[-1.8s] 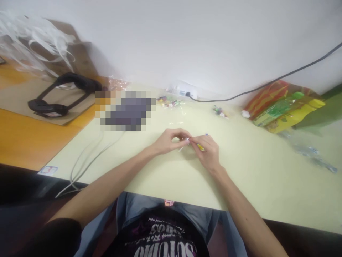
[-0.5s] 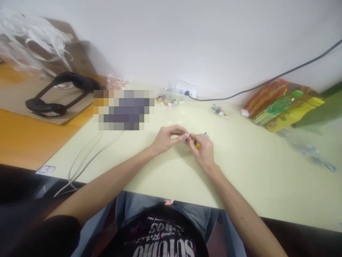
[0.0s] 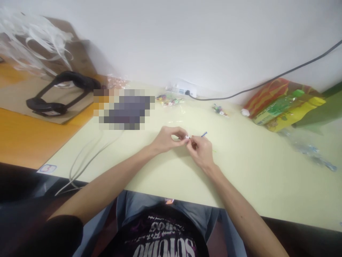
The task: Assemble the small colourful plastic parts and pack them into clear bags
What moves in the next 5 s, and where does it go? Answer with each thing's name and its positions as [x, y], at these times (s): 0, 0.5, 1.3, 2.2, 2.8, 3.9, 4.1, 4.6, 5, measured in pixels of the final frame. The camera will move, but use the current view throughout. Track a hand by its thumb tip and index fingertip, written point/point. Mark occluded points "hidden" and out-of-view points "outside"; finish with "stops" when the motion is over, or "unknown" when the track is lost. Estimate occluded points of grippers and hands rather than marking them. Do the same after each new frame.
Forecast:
white round plastic piece: [188, 138] [180, 139] [168, 140] [166, 137] [166, 138] hidden hidden hidden hidden
black plastic rod: hidden [185, 138] [185, 138] [187, 128] [185, 127] [186, 128] [185, 128] stops
black round plastic piece: hidden [188, 138] [188, 138] [189, 130] [187, 130] [185, 132] [185, 132] [183, 134] [182, 135]
left hand: [188, 141]/[188, 138] [176, 137]/[176, 135] [173, 146]/[177, 138] [169, 142]/[171, 137] [168, 143]/[168, 137] [187, 133]/[190, 126] [186, 136]/[188, 130] [183, 137]/[187, 134] [184, 139]/[182, 139]
right hand: [189, 141]/[190, 148] [189, 143]/[190, 151] [194, 133]/[192, 136] [195, 131]/[192, 133] [192, 134]/[190, 135] [187, 138]/[188, 144] [187, 138]/[186, 143] [187, 139]/[185, 143] [186, 141]/[188, 147]

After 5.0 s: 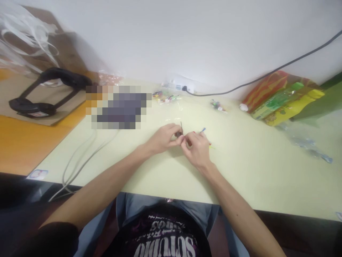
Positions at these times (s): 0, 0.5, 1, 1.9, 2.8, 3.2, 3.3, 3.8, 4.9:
black plastic rod: [182, 128] [180, 130] [178, 131] [177, 138] [173, 145] stops
black round plastic piece: [180, 133] [178, 134] [175, 137] [173, 139] stops
yellow plastic rod: [199, 143] [199, 143] [199, 143] [199, 143] [198, 143] [192, 135] [191, 136] [189, 139] [187, 138]
yellow round plastic piece: [198, 141] [198, 141] [198, 141] [198, 141] [197, 142] [191, 134] [192, 134] [187, 137] [181, 136]
left hand: [182, 138]/[180, 137] [182, 138]/[178, 138] [180, 138]/[176, 139] [176, 144]/[177, 140] [177, 142]/[179, 135] [182, 142]/[186, 134] [186, 147]/[189, 137] [186, 142]/[188, 136] [182, 139]/[180, 140]
right hand: [185, 139]/[186, 146] [184, 139]/[186, 146] [182, 140]/[185, 148] [180, 145]/[181, 150] [195, 142]/[196, 142] [192, 138]/[193, 141] [191, 137]/[192, 141] [189, 137]/[191, 134] [193, 136]/[194, 145]

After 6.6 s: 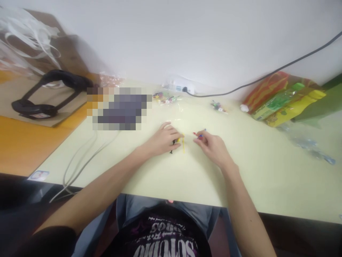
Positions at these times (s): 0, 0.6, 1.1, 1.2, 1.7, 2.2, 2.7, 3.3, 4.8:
blue plastic rod: [201, 135] [201, 135] [198, 137] [198, 137] [201, 137] [210, 122] [185, 138] [184, 138] [184, 133]
blue round plastic piece: [201, 136] [201, 136] [201, 134] [200, 134] [202, 133] [209, 125] [187, 136] [183, 137] [183, 136]
left hand: [180, 144]/[184, 139] [180, 137]/[182, 134] [178, 134]/[181, 132] [178, 134]/[181, 132] [178, 134]/[181, 133] [178, 133]/[182, 131] [185, 143]/[189, 135] [182, 141]/[186, 135] [182, 138]/[184, 136]
right hand: [195, 139]/[196, 138] [200, 142]/[198, 141] [202, 137]/[202, 133] [200, 137]/[201, 133] [202, 134]/[201, 132] [211, 130]/[209, 126] [188, 138]/[189, 134] [196, 136]/[189, 130] [187, 140]/[187, 148]

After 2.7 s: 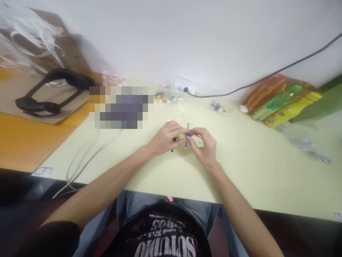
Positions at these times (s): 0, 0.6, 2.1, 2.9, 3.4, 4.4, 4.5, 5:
blue plastic rod: [188, 136] [186, 136] [187, 131] [206, 125] [190, 138] [188, 140] [188, 140] [190, 145]
blue round plastic piece: [189, 134] [185, 135] [185, 135] [184, 137] [185, 136] [187, 140] stops
left hand: [186, 141]/[191, 134] [184, 139]/[187, 133] [184, 136]/[186, 135] [183, 138]/[184, 139] [184, 139]/[188, 135] [186, 143]/[188, 139] [187, 144]/[188, 140] [187, 144]/[189, 137]
right hand: [190, 137]/[190, 133] [197, 135]/[190, 128] [189, 139]/[189, 146] [205, 133]/[206, 141] [192, 144]/[193, 150] [190, 145]/[192, 151] [190, 145]/[192, 151] [197, 134]/[197, 141]

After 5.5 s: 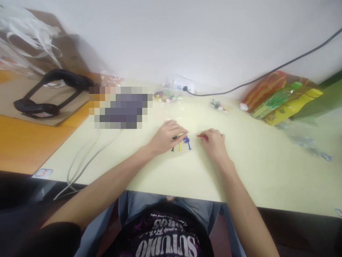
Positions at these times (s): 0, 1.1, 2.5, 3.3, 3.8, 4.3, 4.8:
red plastic rod: [201, 136] [189, 136] [190, 130] [206, 128] [197, 138] [197, 142] [197, 142]
red round plastic piece: [206, 136] [189, 140] [189, 134] [189, 132] [189, 136] [189, 140] [190, 139]
green plastic rod with round piece: [217, 147] [217, 147] [217, 147] [217, 147] [217, 147] [211, 145] [190, 123]
left hand: [186, 136]/[188, 135] [190, 146]/[191, 139] [188, 138]/[189, 133] [189, 133]/[191, 130] [194, 142]/[194, 140] [191, 140]/[196, 134] [189, 130]/[188, 123]
right hand: [204, 138]/[199, 137] [188, 138]/[191, 134] [190, 138]/[188, 144] [206, 137]/[208, 145] [199, 142]/[202, 152] [211, 148]/[211, 144] [190, 128]/[188, 124]

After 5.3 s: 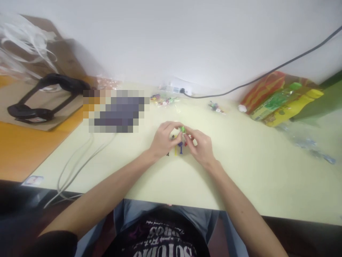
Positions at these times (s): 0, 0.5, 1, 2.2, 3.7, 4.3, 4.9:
green plastic rod with round piece: [183, 130] [181, 131] [185, 131] [201, 145] stops
left hand: [181, 133]/[183, 128] [186, 134]/[183, 133] [189, 132]/[184, 134] [182, 130]/[184, 125] [158, 126]/[159, 122] [166, 135]/[166, 127] [165, 137]/[167, 131]
right hand: [187, 136]/[183, 128] [188, 136]/[184, 135] [191, 135]/[189, 140] [210, 139]/[212, 148] [167, 136]/[165, 139] [171, 130]/[173, 128] [167, 136]/[170, 135]

